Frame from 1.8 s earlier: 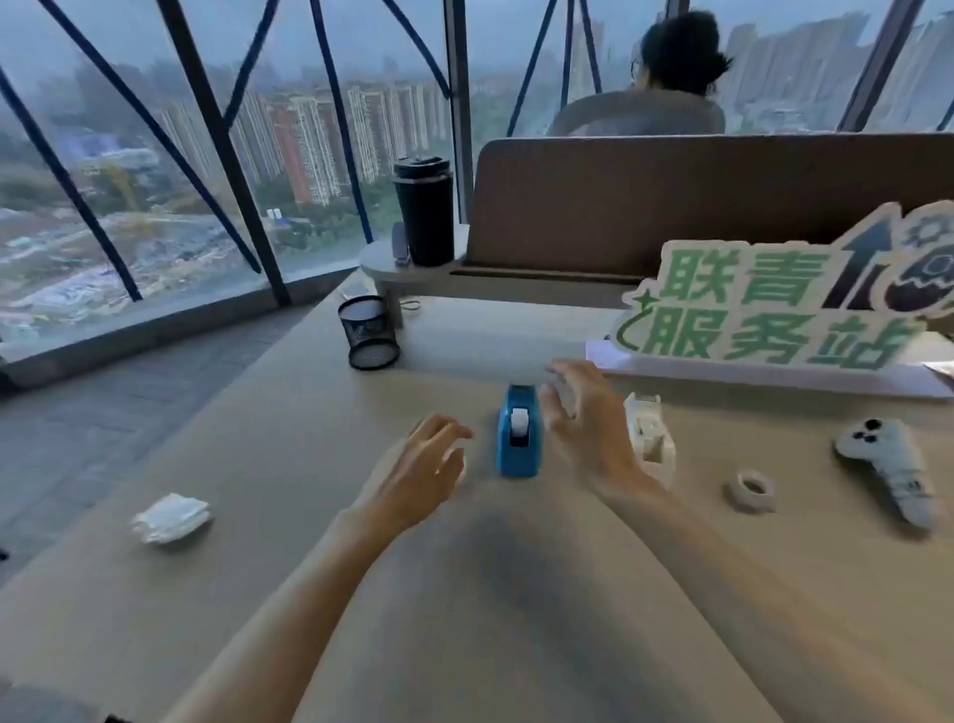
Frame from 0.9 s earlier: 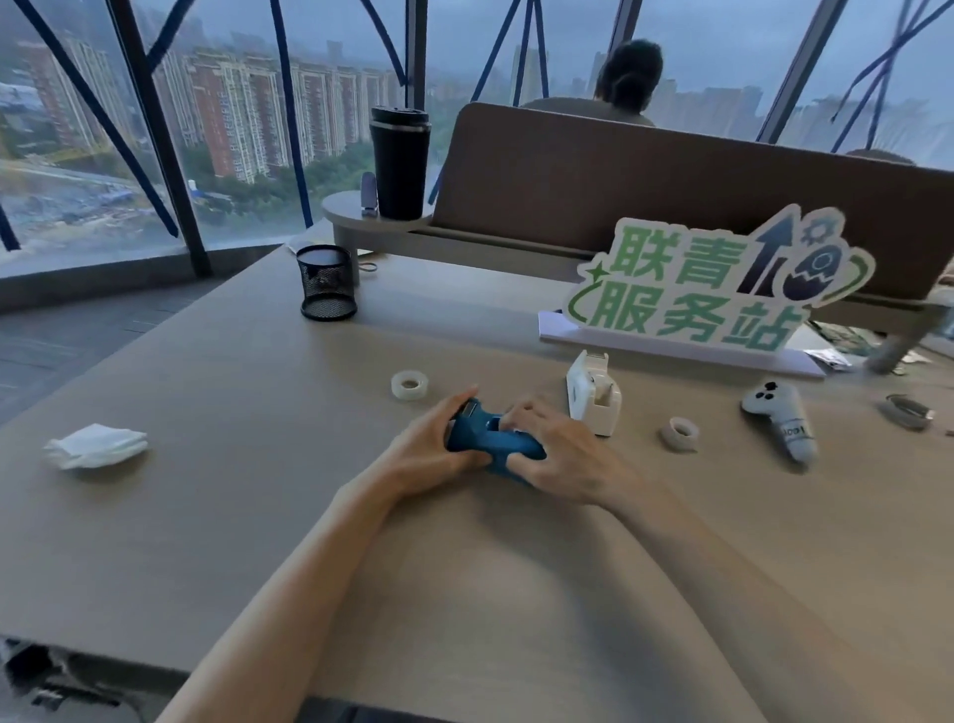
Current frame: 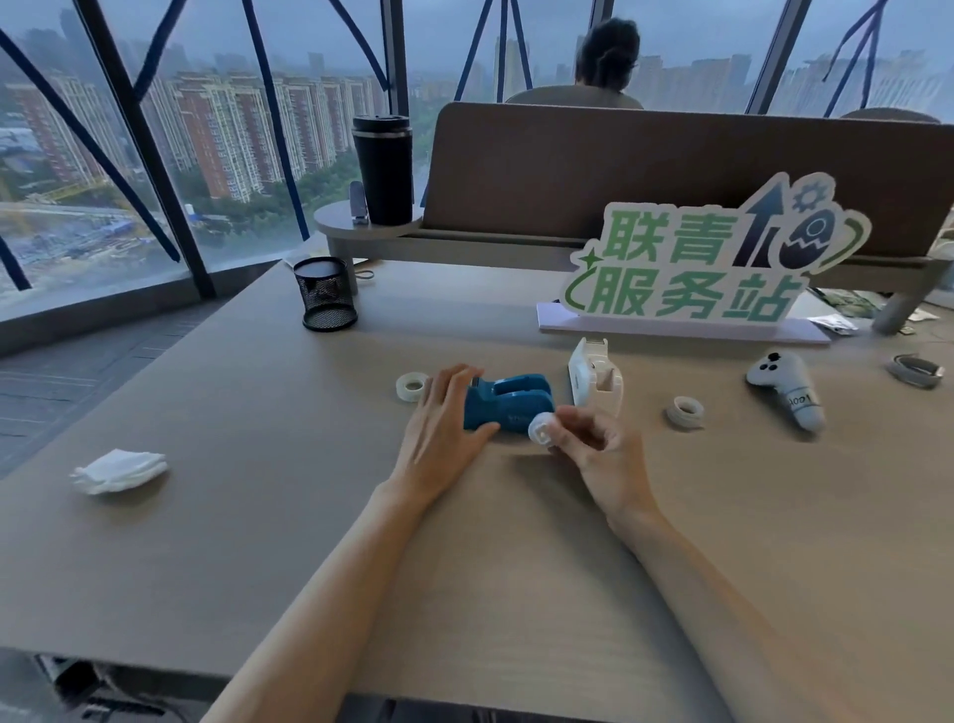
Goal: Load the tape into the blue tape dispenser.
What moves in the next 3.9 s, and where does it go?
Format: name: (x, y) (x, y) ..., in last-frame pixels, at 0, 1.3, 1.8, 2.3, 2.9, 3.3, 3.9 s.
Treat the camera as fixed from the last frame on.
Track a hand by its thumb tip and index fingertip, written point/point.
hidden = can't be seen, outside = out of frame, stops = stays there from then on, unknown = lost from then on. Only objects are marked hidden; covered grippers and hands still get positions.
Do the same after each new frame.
thin white tape roll: (544, 429) (535, 450) stops
clear tape roll: (413, 386) (413, 386) (420, 388) (461, 391) (492, 409) stops
small white tape spindle: (544, 429) (513, 427) (533, 422) (498, 405) stops
left hand: (497, 425)/(478, 373) (505, 443)/(502, 423) (431, 401)/(420, 376) (450, 398)/(459, 400) (478, 414)/(487, 423) (479, 416)/(486, 429) (487, 416)/(484, 435)
right hand: (545, 425)/(551, 413) (528, 442)/(528, 419) (534, 427)/(532, 410) (500, 416)/(504, 393) (504, 429)/(513, 404) (501, 432)/(511, 400) (500, 425)/(506, 400)

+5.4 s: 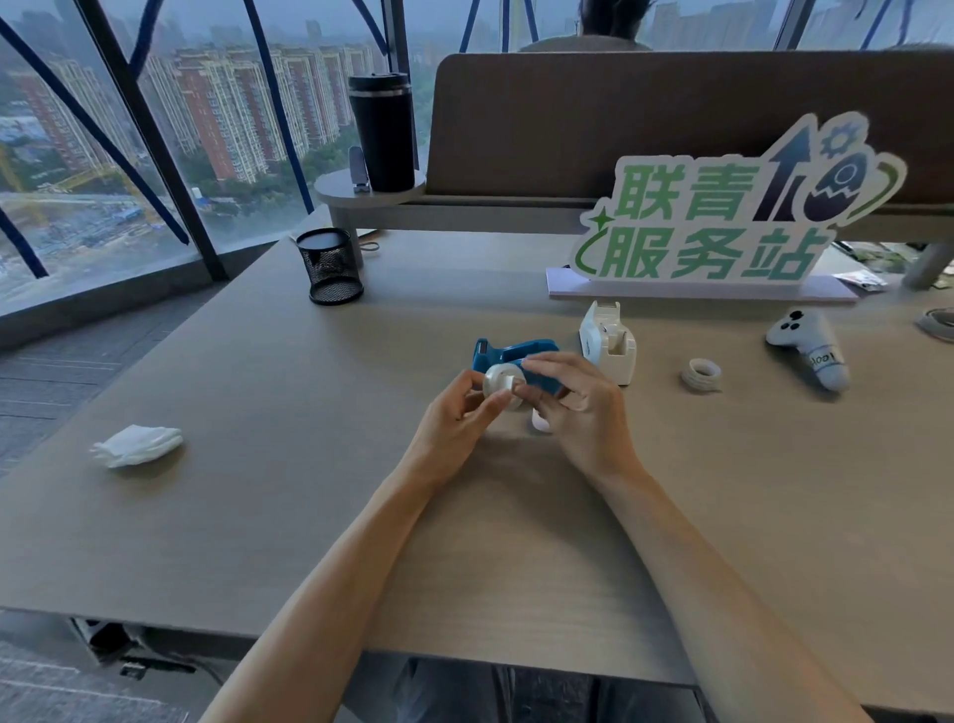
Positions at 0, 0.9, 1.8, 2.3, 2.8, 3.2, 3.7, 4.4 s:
clear tape roll: (504, 383) (516, 388) (523, 390) (515, 406) (544, 336) (544, 336) (528, 349) (530, 350)
small white tape spindle: (508, 385) (517, 394) (523, 392) (519, 406) hidden hidden hidden hidden
left hand: (506, 392)/(500, 398) (510, 402)/(510, 390) (513, 402)/(509, 376) (487, 390)/(493, 391) (518, 328)/(514, 337) (505, 317)/(506, 330) (493, 332)/(493, 343) (466, 333)/(472, 339)
right hand: (519, 388)/(523, 358) (520, 393)/(521, 369) (525, 391)/(527, 370) (517, 404)/(514, 385) (548, 341)/(549, 321) (549, 334)/(546, 319) (542, 346)/(532, 334) (530, 360)/(536, 328)

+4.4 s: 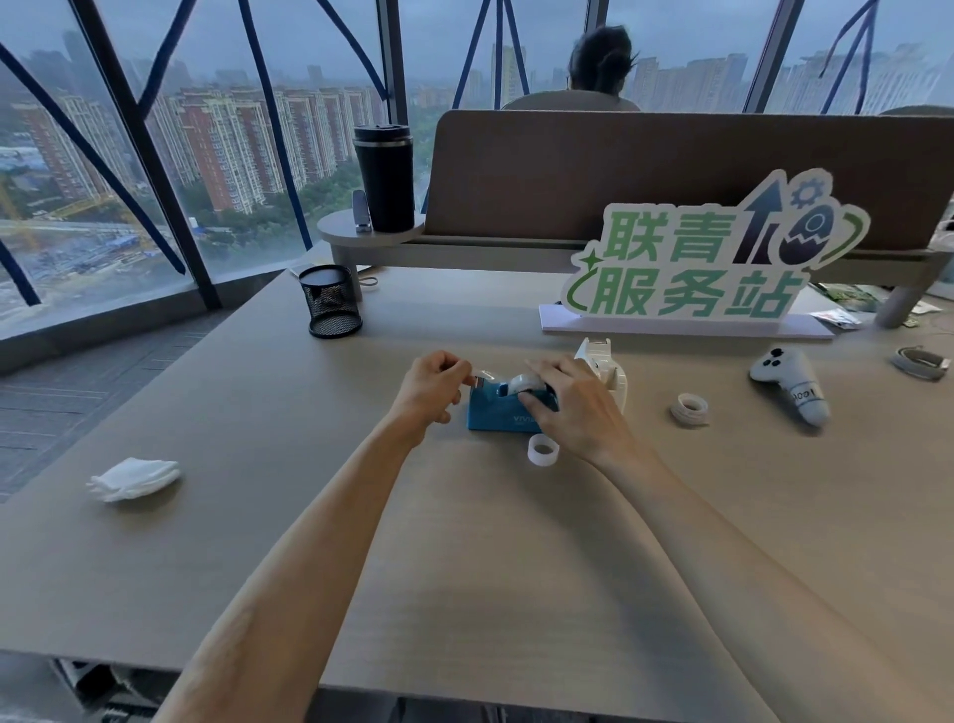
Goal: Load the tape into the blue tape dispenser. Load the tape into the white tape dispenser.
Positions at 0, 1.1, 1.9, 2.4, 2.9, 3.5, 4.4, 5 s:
blue tape dispenser: (508, 411) (504, 409) (512, 393) (511, 375) (521, 375) stops
white tape dispenser: (604, 370) (604, 370) (604, 370) (604, 370) (604, 370) (603, 376) (599, 454) (591, 455)
thin white tape roll: (543, 450) (543, 450) (543, 450) (543, 450) (529, 444) (460, 385) stops
clear tape roll: (525, 385) (525, 385) (518, 378) (516, 361) stops
left hand: (464, 368)/(469, 374) (457, 405)/(461, 412) (482, 384)/(484, 379) (481, 422)/(492, 395) (531, 449)/(523, 446) (457, 397)/(448, 383) (561, 454)/(542, 395) (555, 447)/(547, 409)
right hand: (525, 395)/(530, 363) (523, 398)/(529, 364) (508, 414)/(535, 384) (513, 391)/(528, 360) (579, 420)/(576, 389) (587, 403)/(594, 371) (626, 477)/(612, 425) (604, 422)/(591, 416)

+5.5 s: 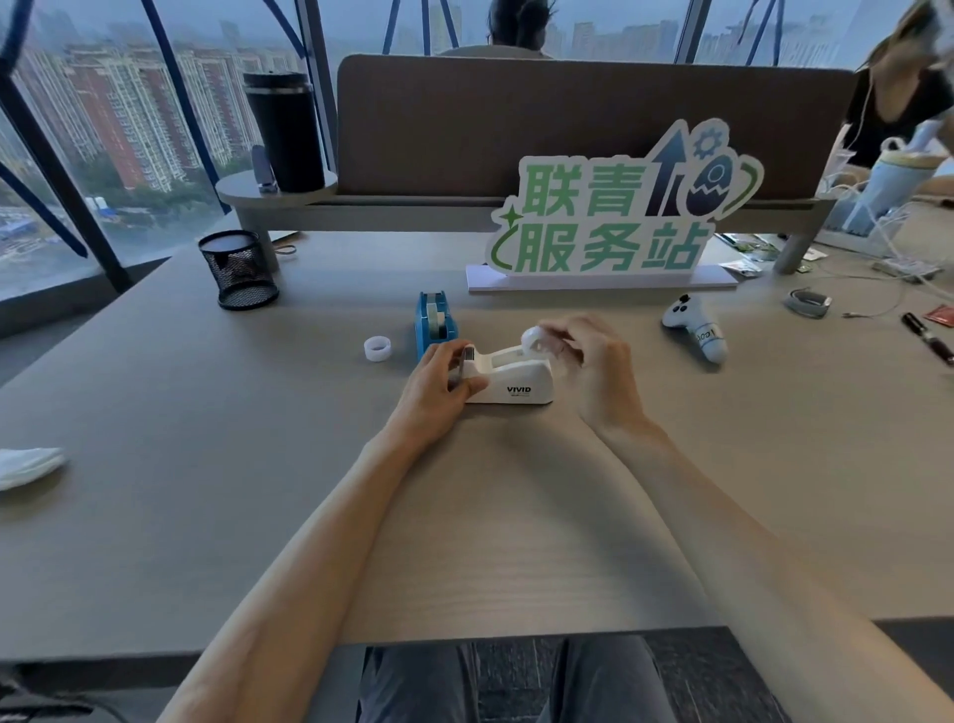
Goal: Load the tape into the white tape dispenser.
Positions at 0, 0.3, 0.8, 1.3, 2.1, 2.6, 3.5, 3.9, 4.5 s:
white tape dispenser: (507, 379) (508, 359) stops
clear tape roll: (605, 354) (605, 354) (605, 354) (605, 354) (541, 354) (528, 366) (533, 376) (535, 372) (539, 370)
white tape roll: (534, 340) (526, 391) (526, 398) (561, 409) stops
small white tape spindle: hidden (529, 392) (529, 399) (509, 394) (512, 376) (515, 370) (523, 376) (537, 372) (541, 369)
left hand: (483, 375)/(469, 344) (501, 383)/(497, 366) (519, 407)/(523, 385) (511, 401)/(514, 384) (512, 387)/(510, 369) (515, 383)/(511, 359) (527, 388)/(531, 367) (529, 392)/(522, 358) (520, 386)/(514, 382)
right hand: (548, 337)/(541, 331) (531, 382)/(529, 371) (526, 387)/(525, 376) (568, 398)/(562, 388) (544, 353)/(544, 347) (534, 380)/(535, 359) (529, 385)/(535, 364) (543, 370)/(546, 362) (545, 365)/(540, 362)

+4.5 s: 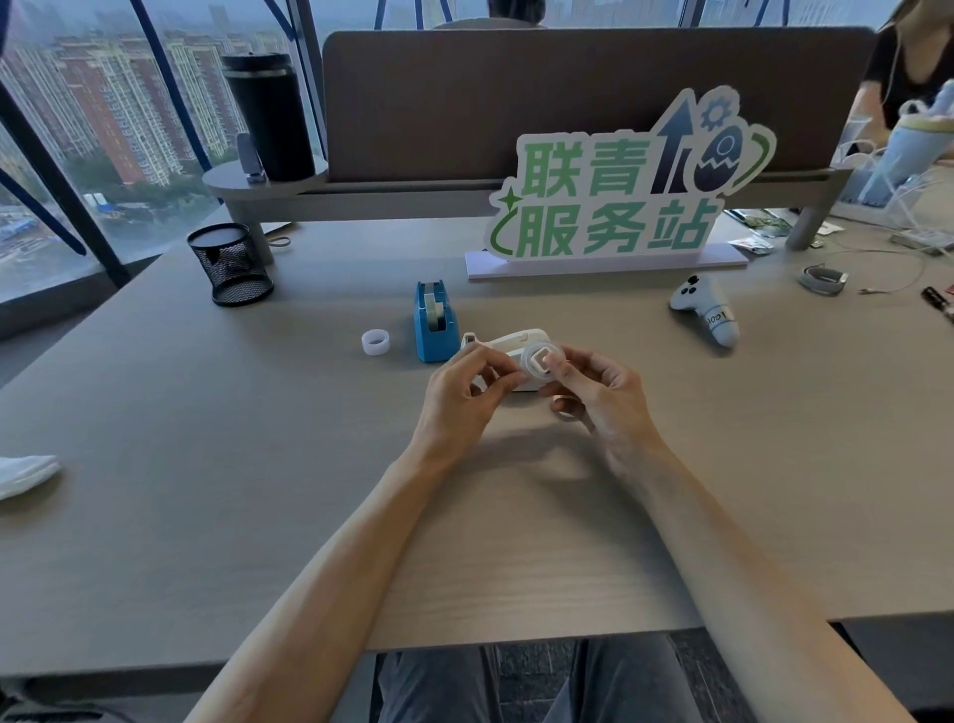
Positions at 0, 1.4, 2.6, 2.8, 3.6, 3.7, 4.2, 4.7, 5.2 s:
white tape dispenser: (504, 350) (504, 350) (502, 370) stops
clear tape roll: (543, 361) (526, 331) (520, 339) stops
left hand: (523, 378)/(516, 375) (477, 327)/(466, 319) (462, 331)/(448, 325) (435, 330)/(425, 330) (468, 326)/(451, 350) (445, 324)/(443, 343) (440, 332)/(443, 347) (453, 347)/(456, 366) (453, 367)/(456, 366)
right hand: (548, 356)/(543, 353) (536, 336)/(530, 319) (526, 352)/(522, 316) (525, 354)/(525, 321) stops

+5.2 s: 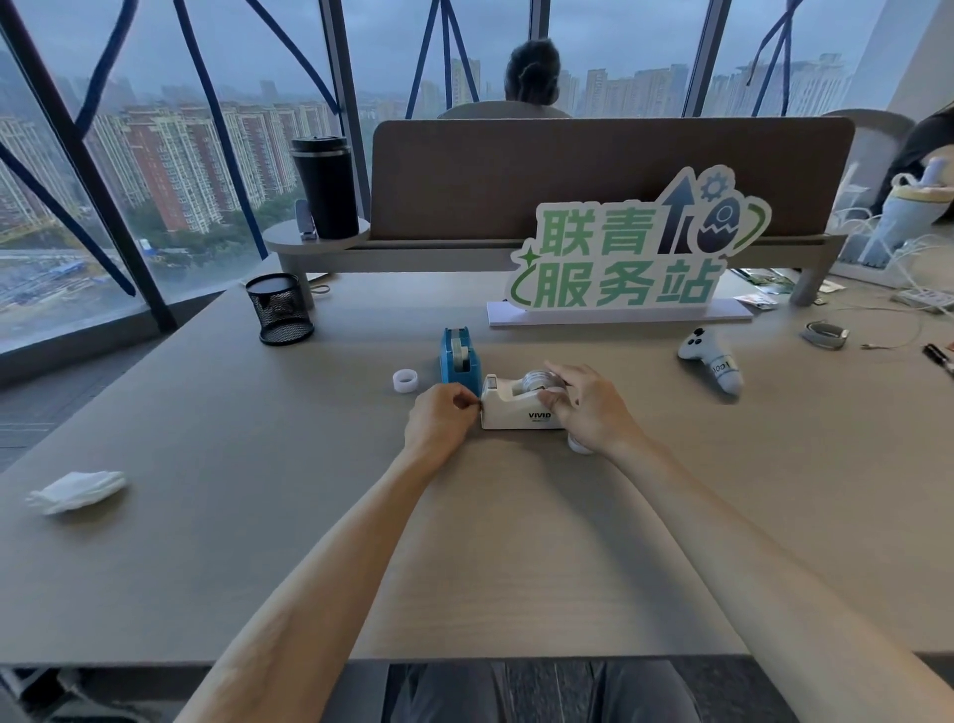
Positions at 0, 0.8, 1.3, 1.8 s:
white tape dispenser: (523, 407) (558, 396) (549, 362) (550, 361)
clear tape roll: (537, 382) (573, 382) (553, 354) (552, 352)
left hand: (476, 405)/(478, 404) (521, 391)/(518, 383) (537, 386)/(533, 363) (524, 384)/(533, 377)
right hand: (543, 396)/(547, 365) (585, 414)/(582, 381) (551, 381)/(566, 362) (577, 453)/(587, 409)

